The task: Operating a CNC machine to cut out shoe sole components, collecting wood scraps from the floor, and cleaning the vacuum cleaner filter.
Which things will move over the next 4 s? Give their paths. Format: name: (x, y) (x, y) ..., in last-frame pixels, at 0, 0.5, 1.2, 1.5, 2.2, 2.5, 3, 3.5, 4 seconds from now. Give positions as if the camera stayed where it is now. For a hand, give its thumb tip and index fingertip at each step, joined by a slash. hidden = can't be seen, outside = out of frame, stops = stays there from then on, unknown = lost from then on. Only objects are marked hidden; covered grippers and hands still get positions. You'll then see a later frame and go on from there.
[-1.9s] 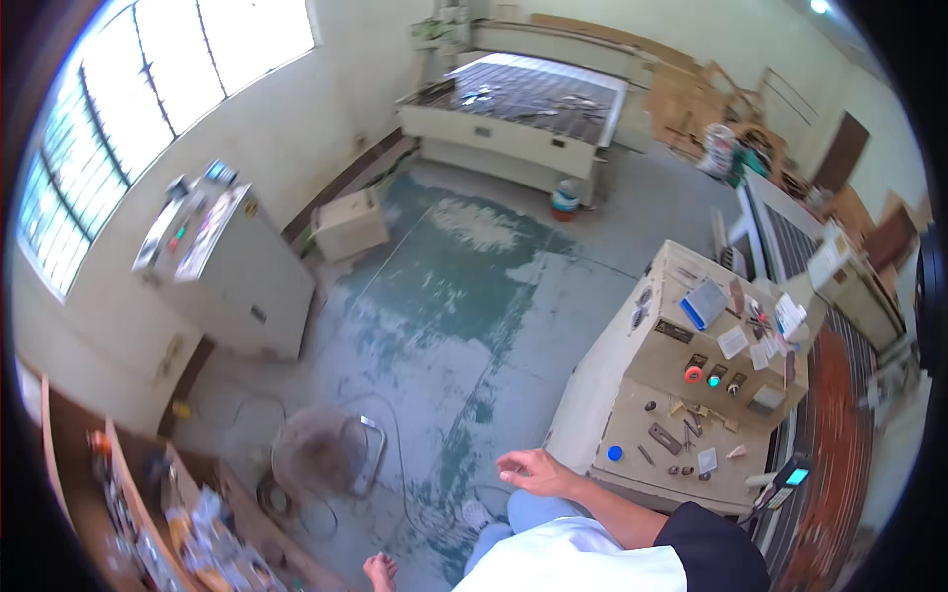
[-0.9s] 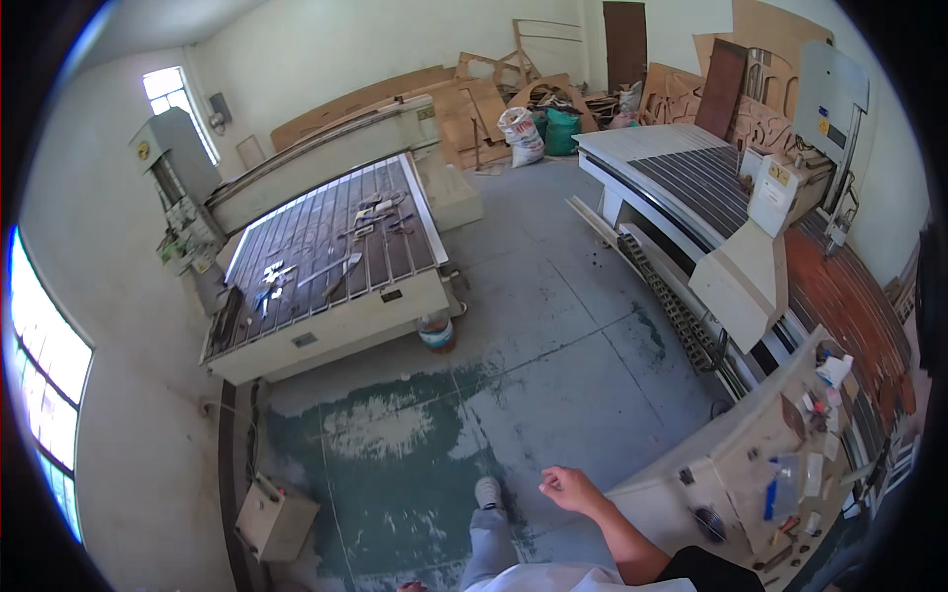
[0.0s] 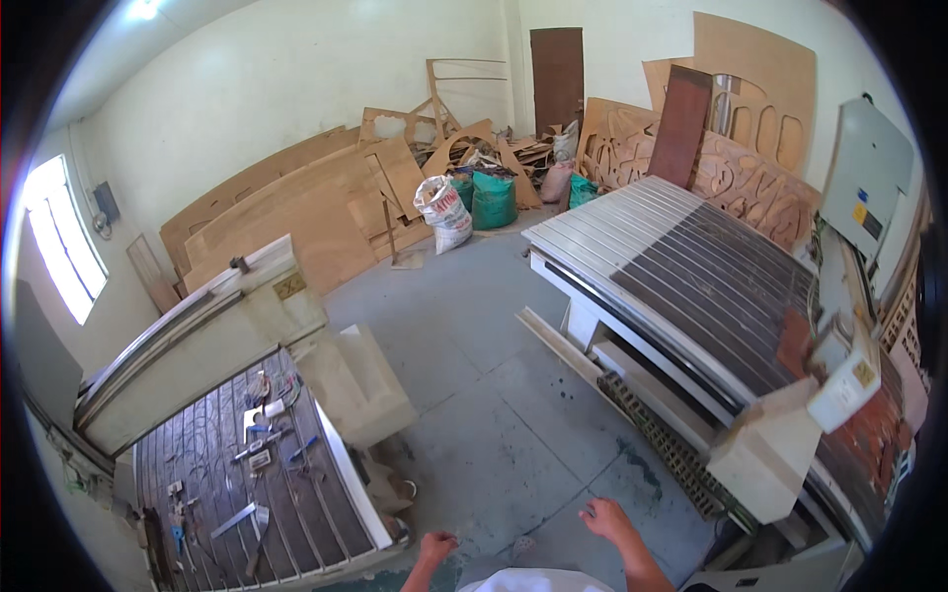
left hand: (452, 540)/(452, 539) (433, 362)/(439, 359) (407, 325)/(408, 330) (411, 295)/(410, 299) (417, 219)/(414, 222) (421, 222)/(416, 227) (419, 217)/(415, 227) (429, 196)/(430, 201) (425, 193)/(426, 198)
right hand: (582, 516)/(590, 505) (525, 351)/(529, 344) (477, 226)/(480, 226) (461, 203)/(463, 204) (445, 197)/(447, 198) (444, 209)/(448, 212) (441, 209)/(441, 213) (462, 198)/(460, 199) (457, 197)/(455, 199)

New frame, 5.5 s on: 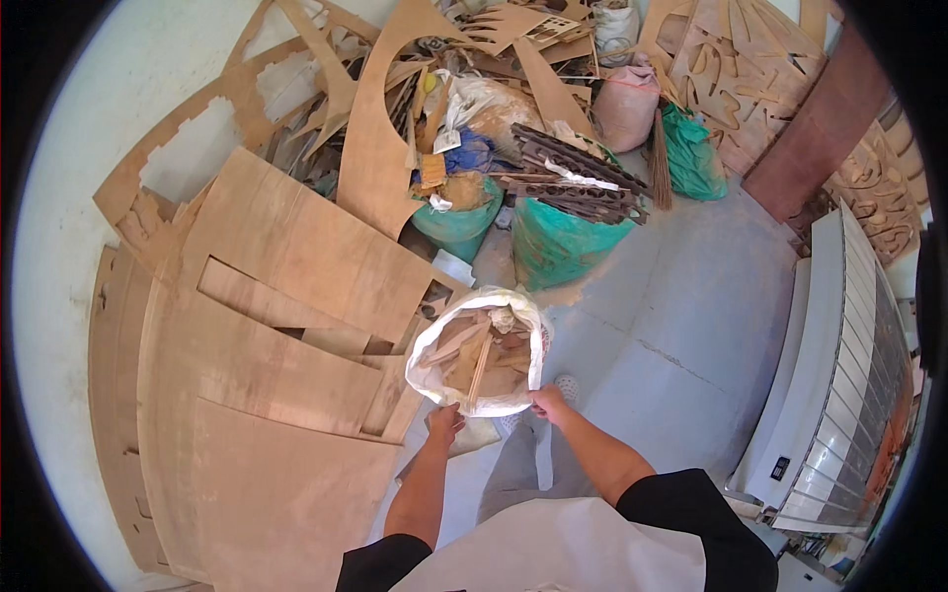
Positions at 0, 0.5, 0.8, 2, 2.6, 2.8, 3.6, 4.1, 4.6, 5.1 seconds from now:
long tapered wood strip: (478, 371) (470, 366) (420, 373) (743, 139) (741, 184) (712, 129) hidden hidden hidden hidden
bunch of long plywood offcuts: hidden hidden hidden hidden hidden hidden (449, 347) (455, 361) (475, 332) (469, 192)
left hand: (456, 404)/(453, 405) (468, 409)/(468, 409) (463, 416)/(463, 418) (448, 430)/(448, 431) (482, 408)/(477, 411) (495, 430)/(493, 433) (487, 423)/(483, 430) (489, 478)/(485, 480) (478, 449)/(475, 451) (501, 452)/(498, 458)
right hand: (528, 390)/(532, 394) (474, 390)/(491, 396) (500, 371)/(507, 384) (689, 276)/(675, 272) (702, 261)/(698, 266) (684, 231)/(679, 234) (485, 337)/(481, 327) (455, 367)/(448, 350) (482, 329)/(478, 323) (491, 137)/(491, 134)

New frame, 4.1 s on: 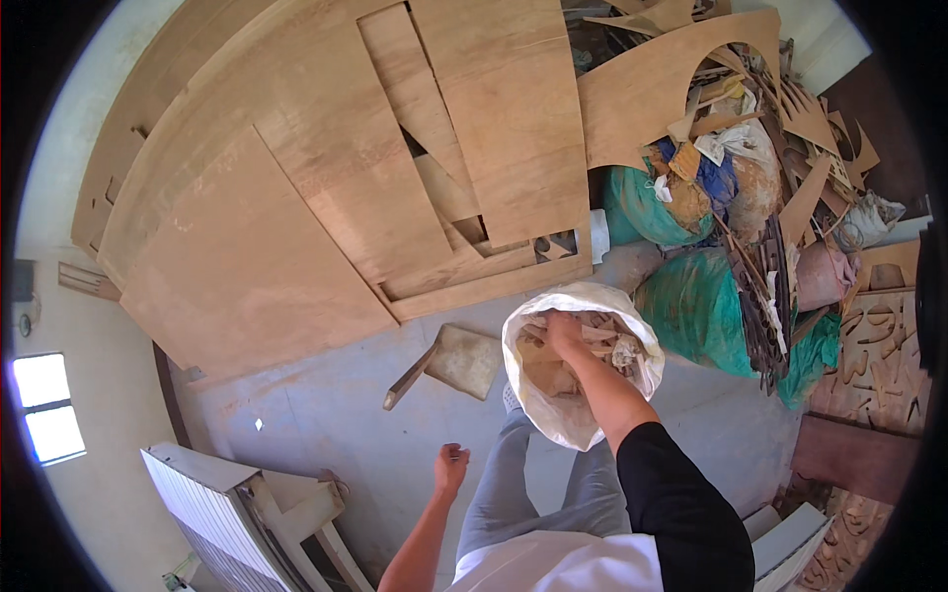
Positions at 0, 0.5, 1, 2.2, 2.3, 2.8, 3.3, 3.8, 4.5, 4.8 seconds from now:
bunch of long plywood offcuts: (548, 332) (633, 366) (772, 272) hidden hidden hidden hidden hidden hidden hidden
flat tan plywood scrap: (556, 359) (556, 359) (556, 359) (541, 345) (543, 347) (645, 350) hidden hidden hidden hidden
bunch of short wood sticks: hidden hidden hidden hidden hidden (612, 366) (612, 366) (603, 346) (625, 374) (777, 214)
left hand: (468, 451)/(459, 446) (485, 419)/(478, 416) (501, 441)/(491, 441) (530, 554)/(523, 555) (526, 555)/(519, 555) (504, 533)/(497, 533) (519, 525)/(512, 524) (527, 561)/(521, 561) (513, 553)/(507, 552) (505, 529)/(498, 528)
right hand: (539, 334)/(547, 312) (629, 359)/(632, 351) (815, 252)/(813, 245) (562, 366)/(565, 339) (558, 369)/(566, 336) (658, 355)/(652, 341) (663, 262)/(663, 267) (599, 367)/(600, 357) (636, 371)/(633, 364) (774, 210)/(774, 198)

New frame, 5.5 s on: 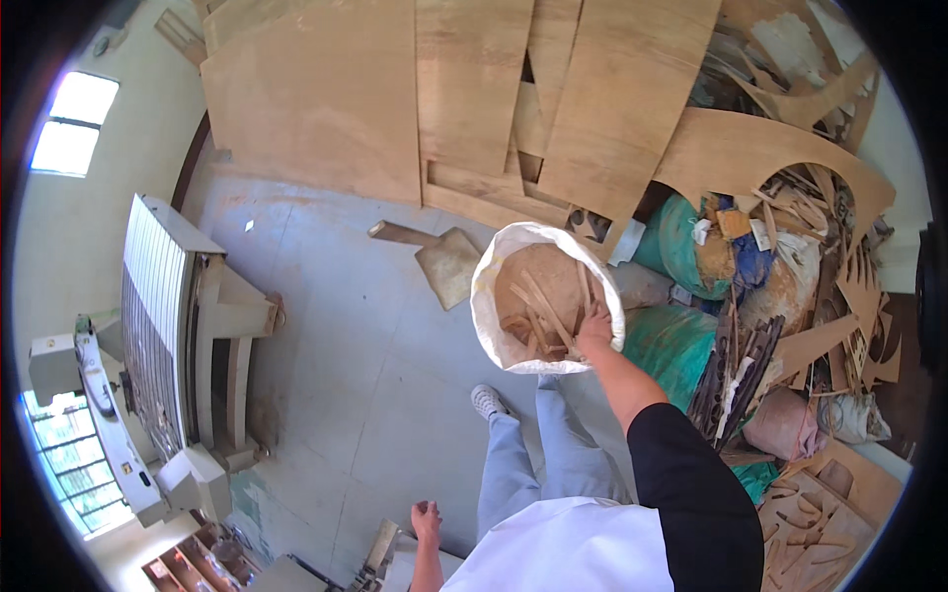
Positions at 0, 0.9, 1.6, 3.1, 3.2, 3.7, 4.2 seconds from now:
bunch of thin wood strips: (591, 292) (611, 345) hidden hidden hidden hidden hidden
left hand: (434, 502)/(428, 501) (440, 501)/(437, 502) (415, 494)/(409, 489) (371, 530)/(378, 531) (365, 534)/(372, 535) (314, 573)/(319, 573) (289, 565)/(293, 563)
right hand: (584, 331)/(599, 300) (617, 359)/(614, 360) (744, 247)/(746, 251) (257, 479)/(254, 470) (255, 499)/(254, 490) (241, 525)/(243, 520) (224, 538)/(226, 536)

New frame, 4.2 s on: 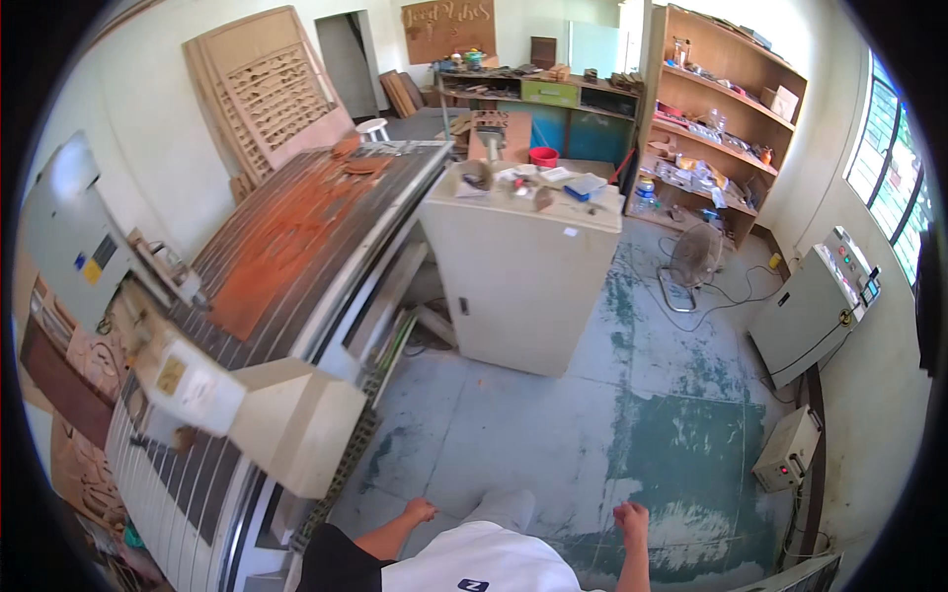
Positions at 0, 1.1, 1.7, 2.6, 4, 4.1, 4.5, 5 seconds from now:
left hand: (438, 511)/(433, 515) (599, 348)/(599, 352) (602, 277)/(602, 280) (617, 240)/(615, 244) (574, 192)/(563, 184) (573, 195)/(562, 188) (579, 192)/(570, 193) (578, 188)/(567, 189)
right hand: (623, 503)/(619, 505) (693, 287)/(695, 291) (672, 237)/(674, 241) (692, 255)/(695, 260) (624, 219)/(626, 220) (609, 212)/(612, 214) (552, 210)/(546, 211) (545, 217)/(538, 217)

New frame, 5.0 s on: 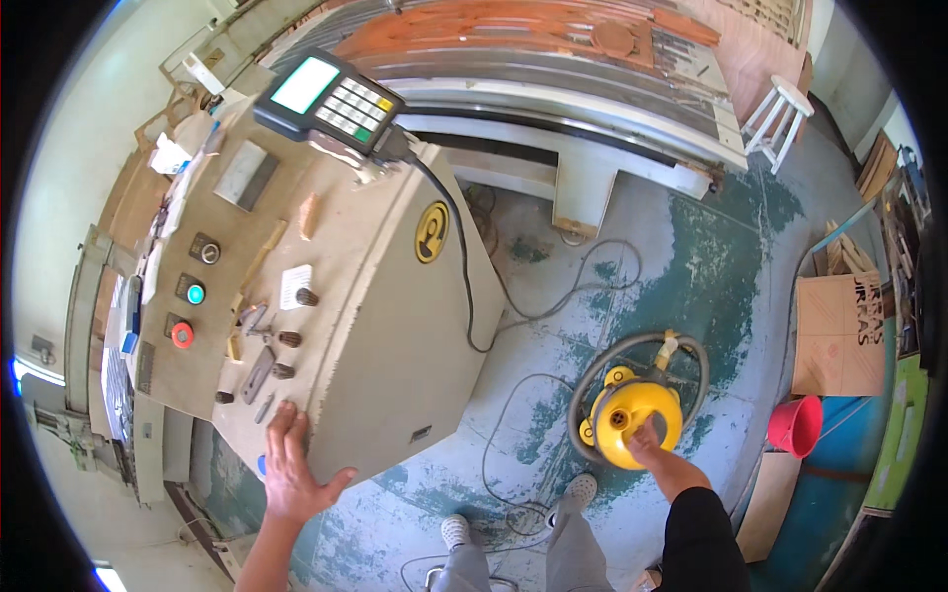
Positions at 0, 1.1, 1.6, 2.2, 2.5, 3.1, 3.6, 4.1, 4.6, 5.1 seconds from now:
yellow canister vacuum cleaner with hose: (634, 420) (429, 533) (375, 543) (351, 547) (354, 551) (355, 548) (336, 532) (340, 514) (357, 507) (315, 546)
left hand: (337, 488)/(280, 438) (329, 502)/(310, 464) (348, 515)/(338, 465) (353, 487)/(338, 429) (297, 537)/(304, 534) (257, 558)/(262, 551) (259, 517)/(259, 508) (302, 492)/(305, 489) (321, 474)/(321, 469) (307, 531)/(304, 520)
right hand: (617, 431)/(615, 418) (404, 538)/(414, 535) (361, 543)/(370, 551) (338, 559)/(343, 563) (308, 567)/(310, 568) (342, 550)/(349, 555) (323, 533)/(335, 542) (316, 553)/(325, 547) (352, 553)/(350, 547) (388, 543)/(392, 539)

